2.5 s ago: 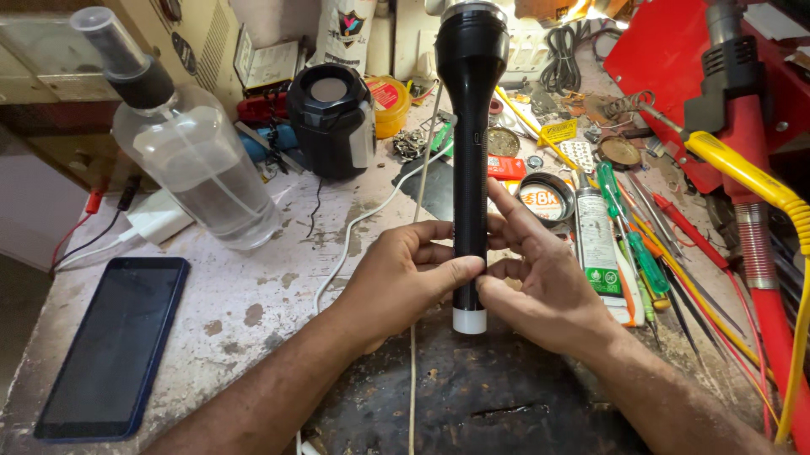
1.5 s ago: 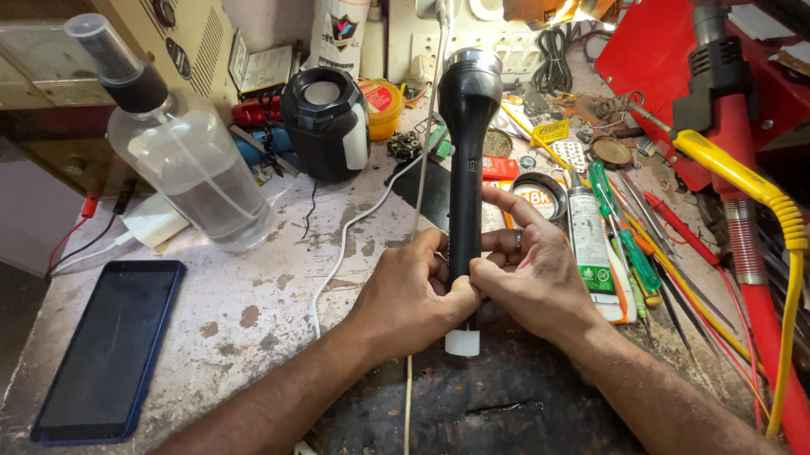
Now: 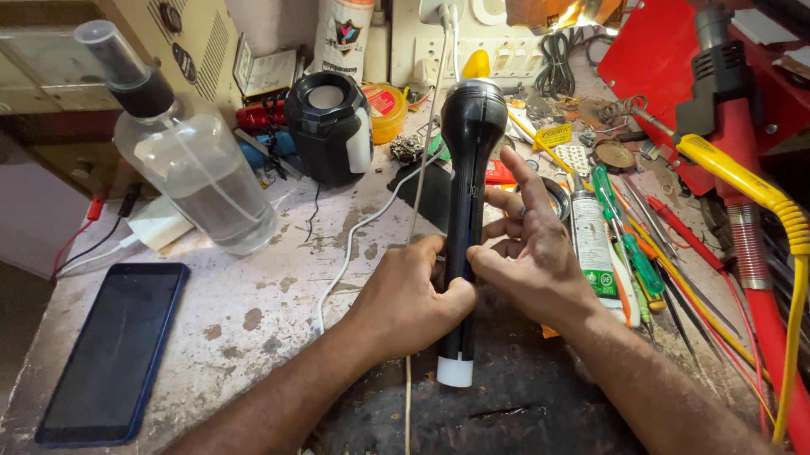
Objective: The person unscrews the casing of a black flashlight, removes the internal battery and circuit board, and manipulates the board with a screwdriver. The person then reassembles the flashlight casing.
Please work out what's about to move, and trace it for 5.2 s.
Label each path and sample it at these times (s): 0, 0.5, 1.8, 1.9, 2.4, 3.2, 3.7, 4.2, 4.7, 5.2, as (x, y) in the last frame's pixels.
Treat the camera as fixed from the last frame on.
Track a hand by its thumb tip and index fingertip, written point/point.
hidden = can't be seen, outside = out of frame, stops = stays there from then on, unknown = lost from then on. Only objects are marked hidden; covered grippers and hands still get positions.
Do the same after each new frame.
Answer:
black flashlight casing with white end cap: (466, 221) (471, 226) (489, 255) (491, 256) (503, 281) (503, 281) (503, 281) (504, 272) (515, 274) (497, 291)
black casing half with blue battery: (456, 227) (462, 232) (452, 238) (451, 237) (464, 253) (469, 253) (468, 251) (462, 253) (441, 245) (432, 272)
silver cone reflector: hidden hidden (467, 112) (466, 115) (489, 128) (493, 130) (494, 134) (480, 125) (478, 133) (438, 165)
small green and brown circuit board: hidden hidden (489, 189) (483, 192) hidden hidden hidden (493, 213) (502, 215) (484, 228)
left hand: (460, 286)/(449, 271) (470, 285)/(471, 271) (457, 260)/(466, 253) (453, 261)/(466, 251) (466, 279)/(485, 260) (466, 280)/(487, 259) (465, 281)/(487, 257) (460, 281)/(474, 256) (440, 274)/(447, 257) (442, 313)/(444, 292)
right hand: (473, 253)/(507, 150) (480, 237)/(507, 144) (499, 235)/(512, 160) (499, 234)/(513, 162) (484, 217)/(483, 200) (479, 195)/(481, 184) (502, 199)/(501, 188) (507, 238)/(511, 191) (511, 249)/(493, 199) (492, 265)/(479, 204)

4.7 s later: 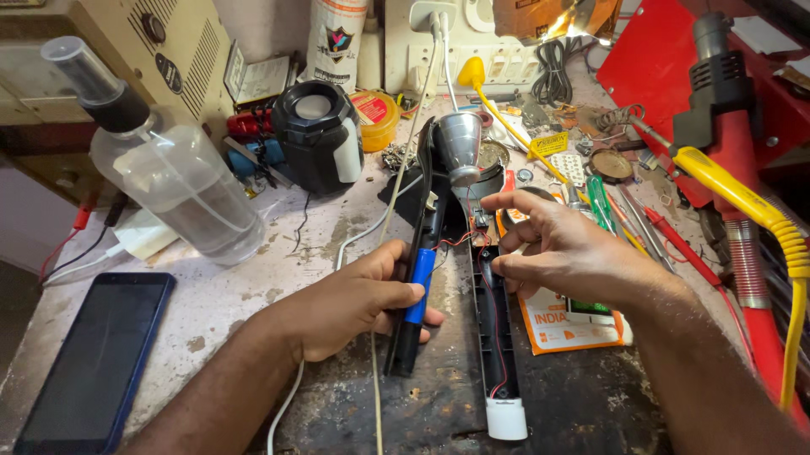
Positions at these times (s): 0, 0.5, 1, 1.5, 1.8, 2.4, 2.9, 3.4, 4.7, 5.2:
black flashlight casing with white end cap: (491, 293) (470, 312) (439, 330) (439, 330) (439, 330) (439, 330) (430, 325) (431, 325) stops
black casing half with blue battery: (423, 259) (412, 287) (400, 298) (385, 298) (377, 336) (387, 391) stops
silver cone reflector: (459, 145) (420, 178) (409, 187) (459, 186) (435, 196) (448, 196) stops
small green and brown circuit board: (482, 230) (463, 243) (442, 262) stops
green-handled screwdriver: (622, 269) (622, 269) (622, 269) (622, 269) (619, 262) (614, 247) (610, 236) (502, 197) (487, 217) (486, 206)
left hand: (420, 290)/(430, 271) (419, 331)/(424, 308) (408, 348)/(370, 240) (391, 339)/(392, 260) (398, 291)/(383, 257) (450, 303)/(423, 262) (463, 306)/(446, 232) stops
right hand: (492, 264)/(477, 212) (473, 281)/(463, 217) (424, 216)/(447, 175) (425, 207)/(459, 184) (457, 204)/(472, 202) (552, 241)/(559, 233) (611, 251)/(631, 233) (511, 193)/(550, 137) (510, 192)/(521, 164) (498, 206)/(504, 163)

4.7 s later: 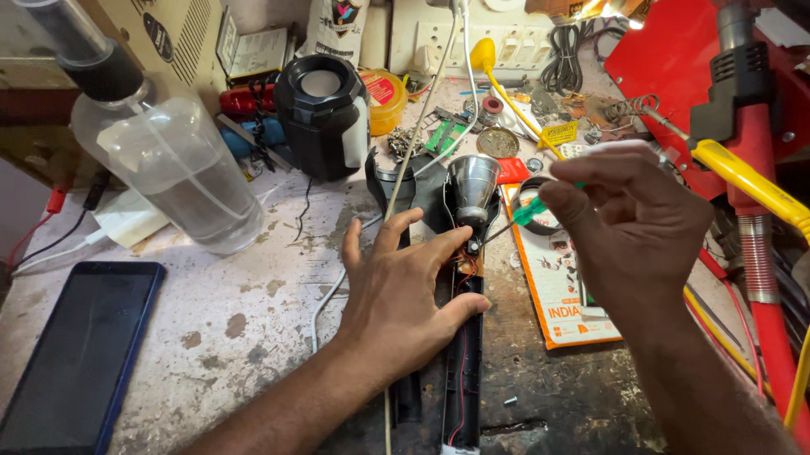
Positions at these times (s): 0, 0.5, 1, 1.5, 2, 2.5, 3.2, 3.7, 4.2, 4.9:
green-handled screwdriver: (529, 211) (532, 199) (530, 202) (594, 202) (520, 239) (574, 218) (522, 227) (500, 242) (502, 231) (503, 239)
left hand: (489, 307)/(468, 225) (487, 304)/(466, 226) (471, 274)/(468, 236) (466, 272)/(464, 235) (467, 295)/(467, 235) (468, 292)/(462, 234) (469, 297)/(461, 238) (470, 295)/(463, 236) (471, 278)/(474, 230) (467, 278)/(467, 271)
right hand: (544, 184)/(559, 156) (534, 200)/(544, 153) (533, 205)/(544, 161) (578, 177)/(564, 142) (486, 244)/(488, 235) (558, 216)/(554, 171) (503, 235)/(526, 165) (492, 243)/(493, 186) (503, 233)/(502, 175) (506, 240)/(513, 190)

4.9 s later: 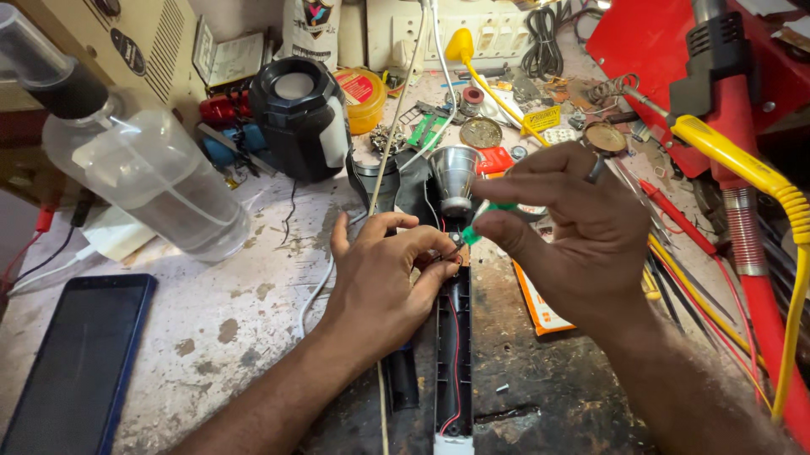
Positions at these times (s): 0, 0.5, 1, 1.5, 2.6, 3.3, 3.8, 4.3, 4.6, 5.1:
small green and brown circuit board: (457, 250) (459, 249) (459, 249) (458, 249) (459, 251) (450, 244) (434, 232) (430, 237) (429, 241) (432, 246)
green-handled screwdriver: (478, 226) (483, 214) (529, 198) (537, 232) hidden hidden hidden hidden hidden hidden
tiny metal connector piece: hidden hidden hidden hidden hidden hidden (456, 266) (460, 264) (479, 243) (480, 232)
left hand: (453, 268)/(454, 262) (452, 268)/(457, 259) (455, 273)/(449, 267) (464, 265)/(432, 265) (462, 286)/(456, 217) (447, 267)/(439, 230) (411, 230)/(427, 207) (413, 236)/(439, 217) (414, 235)/(445, 219) (414, 245)/(447, 225)
right hand: (483, 227)/(485, 176) (494, 224)/(492, 180) (548, 185)/(542, 149) (509, 242)/(512, 221) (487, 262)/(489, 236) (482, 297)/(477, 251) (472, 279)/(454, 251) (463, 275)/(459, 260) (487, 243)/(482, 243) (495, 234)/(479, 221)

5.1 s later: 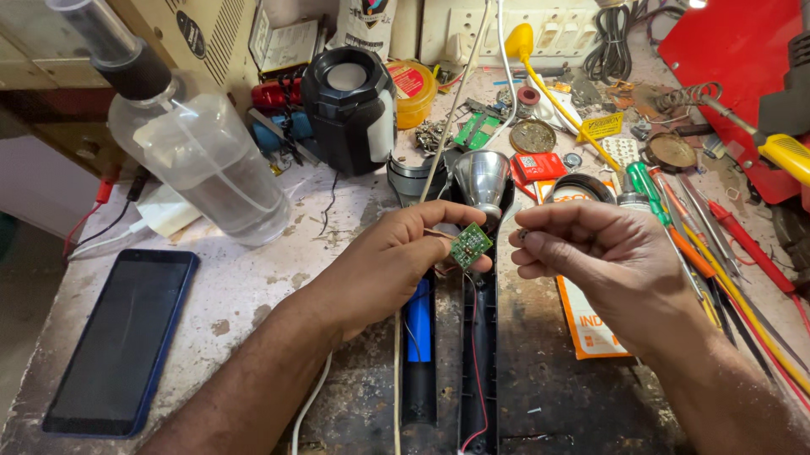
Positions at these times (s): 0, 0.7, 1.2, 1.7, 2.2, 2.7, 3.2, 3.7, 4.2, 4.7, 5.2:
small green and brown circuit board: (471, 245) (475, 239) (475, 238) (475, 236) (474, 235) (490, 238) (490, 239) (489, 244) (485, 251) stops
tiny metal connector piece: (524, 235) (516, 234) (513, 241) (504, 252) (523, 263) hidden hidden hidden hidden hidden hidden
left hand: (453, 244)/(489, 225) (452, 245)/(467, 231) (483, 246)/(485, 229) (488, 254)/(479, 257) (463, 236)/(467, 214) (468, 247)/(462, 250) (466, 249)/(462, 253) (468, 254)/(458, 258) (466, 263)/(451, 273) (463, 261)/(449, 273) (468, 270)/(462, 274)
right hand: (540, 240)/(523, 224) (534, 242)/(514, 222) (531, 249)/(527, 216) (529, 257)/(518, 224) (537, 271)/(519, 257) (509, 261)/(501, 221) (518, 257)/(506, 224) (517, 263)/(503, 228) (509, 268)/(493, 234) stops

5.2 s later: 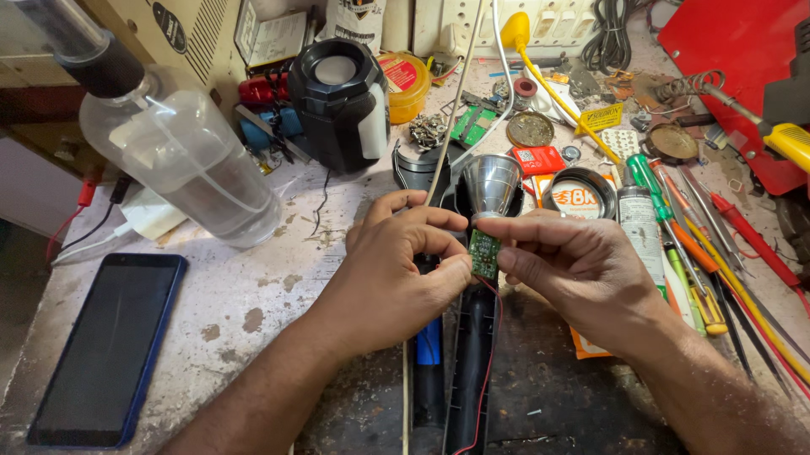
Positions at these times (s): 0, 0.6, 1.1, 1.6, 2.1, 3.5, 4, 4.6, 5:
small green and brown circuit board: (483, 254) (482, 251) (482, 252) (487, 250) (488, 248) (486, 253) (485, 253) (485, 251) (476, 239)
left hand: (465, 272)/(459, 276) (459, 258)/(461, 272) (463, 269)/(459, 271) (463, 270)/(465, 267) (466, 271)/(462, 275) (463, 264)/(460, 267) (466, 265)/(458, 273) (458, 245)/(456, 246) (483, 282)/(474, 220)
right hand: (507, 264)/(485, 233) (503, 270)/(484, 226) (502, 269)/(482, 226) (505, 264)/(485, 225) (506, 265)/(487, 224) (505, 266)/(483, 229) (506, 265)/(484, 231) (505, 264)/(483, 221) (539, 226)/(529, 199)

